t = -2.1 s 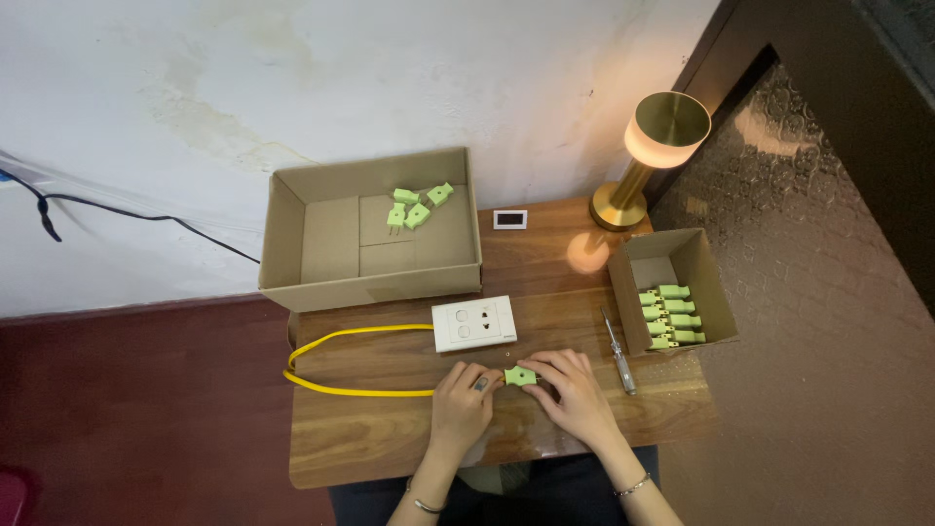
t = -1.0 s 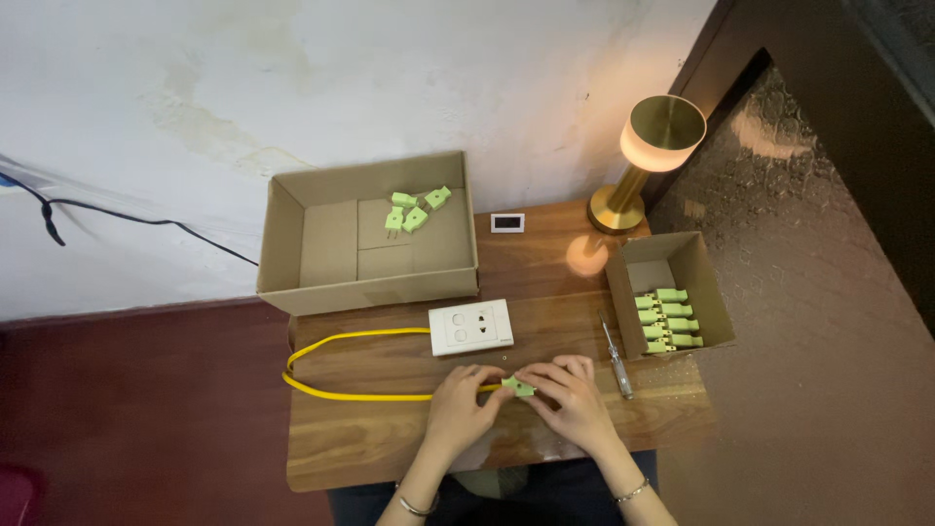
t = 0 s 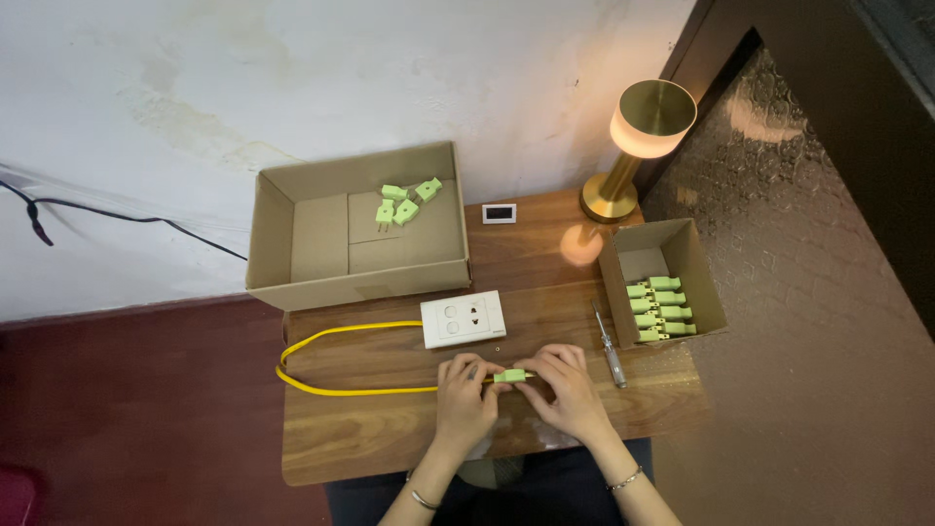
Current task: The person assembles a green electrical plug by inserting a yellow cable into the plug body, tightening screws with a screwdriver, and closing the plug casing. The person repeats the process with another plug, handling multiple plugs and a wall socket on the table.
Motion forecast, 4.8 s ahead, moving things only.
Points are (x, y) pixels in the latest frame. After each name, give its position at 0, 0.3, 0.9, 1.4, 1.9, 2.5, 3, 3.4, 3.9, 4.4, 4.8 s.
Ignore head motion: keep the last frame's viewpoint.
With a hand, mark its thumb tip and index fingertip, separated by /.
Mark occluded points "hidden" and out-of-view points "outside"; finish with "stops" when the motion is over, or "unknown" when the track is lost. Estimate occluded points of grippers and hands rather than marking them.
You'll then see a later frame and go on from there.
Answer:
left hand: (505, 384)/(499, 377) (502, 393)/(498, 386) (497, 387)/(496, 384) (491, 387)/(496, 383) (507, 389)/(506, 379) (502, 381)/(502, 366) (494, 361)/(494, 356) (490, 364)/(489, 358) (494, 364)/(490, 361) (492, 370)/(488, 365) (502, 389)/(500, 384)

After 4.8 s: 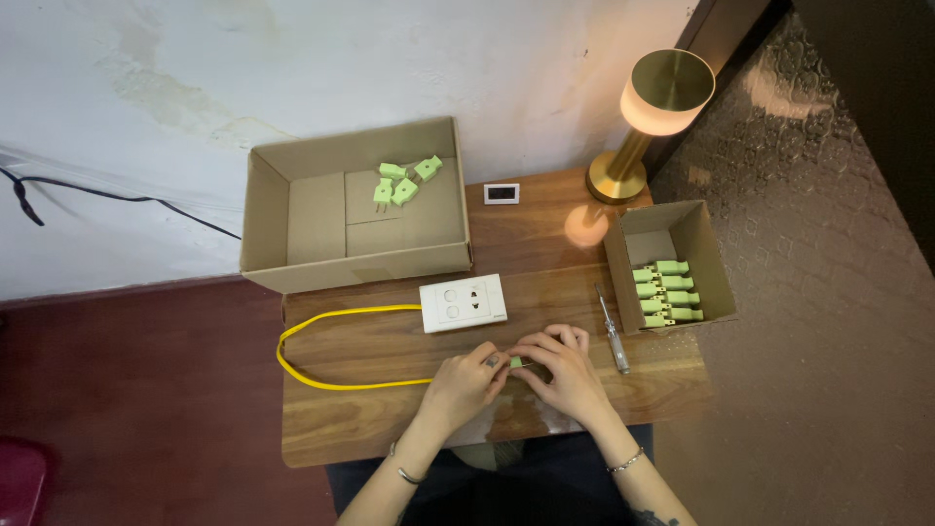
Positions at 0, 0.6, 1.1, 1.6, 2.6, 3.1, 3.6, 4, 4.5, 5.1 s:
green plug on cable: (513, 361) (513, 362) (513, 362) (512, 361) (511, 361) (510, 360) (511, 361) (512, 363) (510, 361) (497, 345)
left hand: (503, 374)/(501, 369) (502, 377)/(502, 369) (503, 384)/(501, 374) (502, 374)/(506, 369) (499, 376)/(504, 367) (498, 376)/(506, 367) (498, 377)/(505, 366) (503, 376)/(508, 361) (508, 372)/(507, 363) (498, 359)/(491, 345)
right hand: (511, 373)/(513, 357) (512, 374)/(512, 358) (511, 373)/(511, 357) (509, 372)/(506, 354) (509, 372)/(504, 355) (509, 372)/(505, 354) (510, 371)/(506, 354) (511, 371)/(506, 353) (539, 346)/(526, 344) (537, 352)/(525, 355)

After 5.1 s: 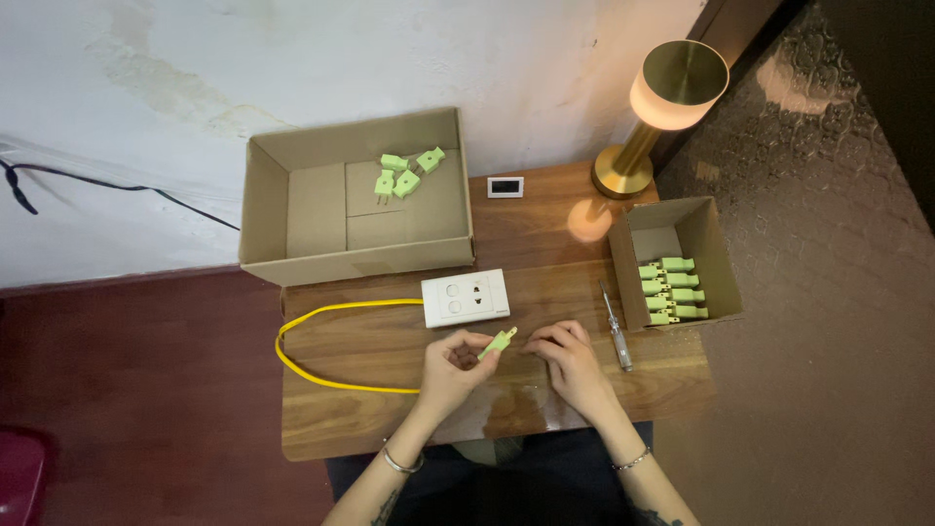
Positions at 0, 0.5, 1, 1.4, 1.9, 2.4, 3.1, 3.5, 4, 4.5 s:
green plug on cable: (500, 342) (509, 347) (523, 342) (523, 343) (524, 343) (525, 344) (526, 344) (526, 345) (533, 348) (539, 344)
yellow cable: (279, 355) (275, 380) stops
left hand: (500, 356)/(493, 343) (501, 340)/(506, 346) (515, 337)/(520, 340) (516, 340)/(525, 341) (517, 340)/(524, 344) (516, 339)/(523, 343) (518, 340)/(523, 346) (518, 340)/(521, 348) (524, 345)/(532, 354) (540, 356)/(542, 347)
right hand: (539, 350)/(528, 353) (537, 342)/(533, 347) (537, 351)/(531, 349) (532, 350)/(531, 346) (530, 352)/(528, 347) (530, 355)/(528, 350) (530, 354)/(531, 347) (532, 358)/(526, 345) (540, 346)/(540, 345) (545, 348)/(547, 337)

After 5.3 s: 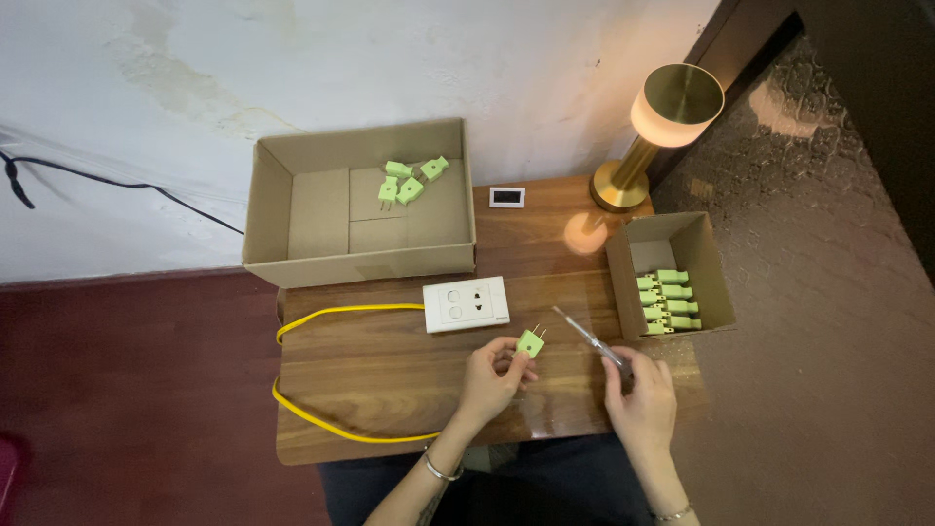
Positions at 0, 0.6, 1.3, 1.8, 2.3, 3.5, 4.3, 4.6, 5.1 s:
clear-handled screwdriver: (593, 340) (575, 371) (572, 370) (568, 365) stops
right hand: (607, 363)/(613, 354) (591, 384)/(589, 372) (587, 382)/(589, 374) (587, 378)/(583, 370) (575, 371)/(596, 378) (566, 370)/(582, 356) (569, 371)/(583, 360) (581, 374)/(589, 375) (571, 369)/(589, 369)

